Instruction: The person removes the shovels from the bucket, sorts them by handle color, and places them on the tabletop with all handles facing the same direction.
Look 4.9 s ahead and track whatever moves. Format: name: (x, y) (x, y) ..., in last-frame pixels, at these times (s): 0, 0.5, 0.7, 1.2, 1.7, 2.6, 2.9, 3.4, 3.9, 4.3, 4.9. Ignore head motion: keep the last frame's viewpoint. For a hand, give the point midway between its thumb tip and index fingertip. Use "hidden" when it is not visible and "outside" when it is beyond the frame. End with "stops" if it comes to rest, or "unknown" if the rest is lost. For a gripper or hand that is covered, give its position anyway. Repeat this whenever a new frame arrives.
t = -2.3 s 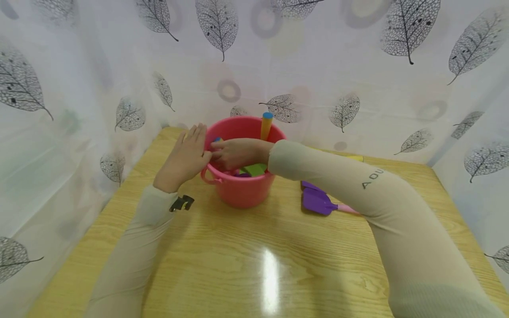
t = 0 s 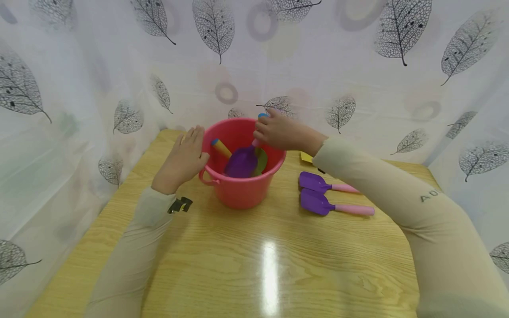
purple shovel with pink handle: (251, 149) (253, 139) (253, 136) (260, 131) (273, 134) (312, 154) (319, 160) (322, 173) (326, 186) (328, 201) (332, 219)
right hand: (262, 136) (268, 130) (269, 129) (277, 129) (289, 134) (328, 157) (335, 164) (339, 177) (338, 193) (337, 204) (339, 219)

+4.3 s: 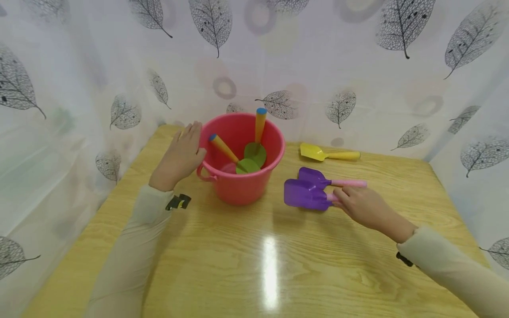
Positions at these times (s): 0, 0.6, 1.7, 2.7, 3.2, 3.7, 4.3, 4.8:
purple shovel with pink handle: (326, 198) (331, 216) (336, 224) stops
right hand: (336, 201) (338, 215) (347, 228) (344, 229) (344, 212) (329, 162) (279, 128) (253, 134)

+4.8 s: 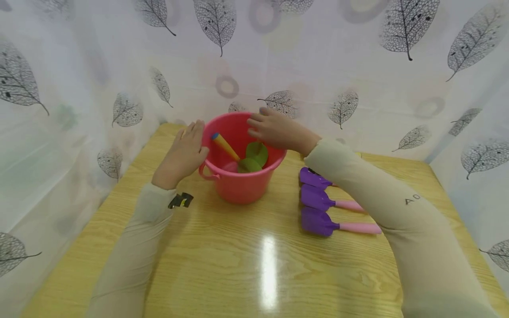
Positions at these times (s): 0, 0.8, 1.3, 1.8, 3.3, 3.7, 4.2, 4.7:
green shovel with yellow handle: (259, 141) (261, 140) (262, 136) (262, 125) (309, 114) (330, 119) (362, 128) (384, 141)
right hand: (256, 134) (260, 135) (261, 131) (268, 117) (317, 122) (339, 128) (369, 141) (396, 154)

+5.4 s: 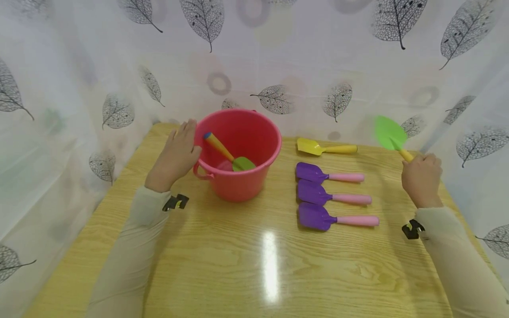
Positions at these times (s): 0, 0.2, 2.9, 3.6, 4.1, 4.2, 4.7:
green shovel with yellow handle: (402, 151) (411, 157) (422, 189) hidden hidden hidden hidden
right hand: (417, 164) (422, 173) (430, 190) (412, 156) (374, 124) (365, 119) (318, 118)

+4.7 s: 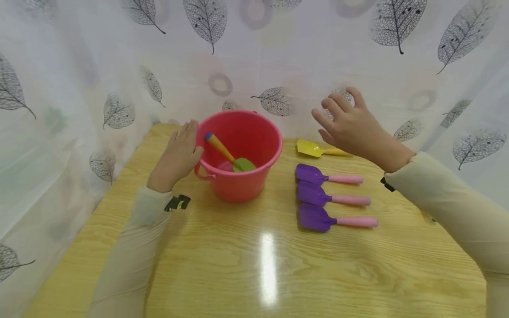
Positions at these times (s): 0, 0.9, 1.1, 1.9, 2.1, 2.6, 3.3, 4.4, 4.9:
green shovel with yellow handle: (228, 155) (228, 155) (228, 155) (229, 156) (229, 157) (233, 157) (246, 147) (245, 141) (243, 134)
right hand: (320, 120) (257, 135) (245, 140) (221, 154) (222, 155) (226, 151) (240, 147) (250, 130) (253, 124)

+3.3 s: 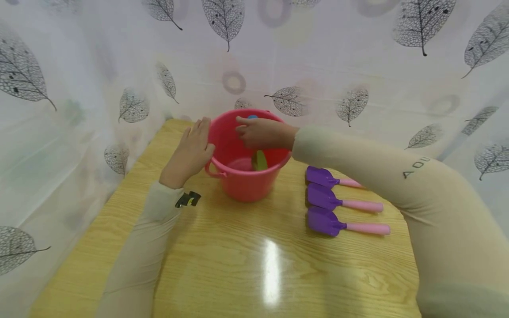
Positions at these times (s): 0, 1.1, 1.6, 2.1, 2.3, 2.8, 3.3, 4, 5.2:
green shovel with yellow handle: (258, 147) (257, 140) (255, 133) (260, 126) (267, 120) (285, 113) (315, 115) (353, 128) (404, 170)
right hand: (252, 146) (263, 129) (267, 124) (273, 126) (280, 125) (296, 124) (324, 126) (362, 137) (414, 181)

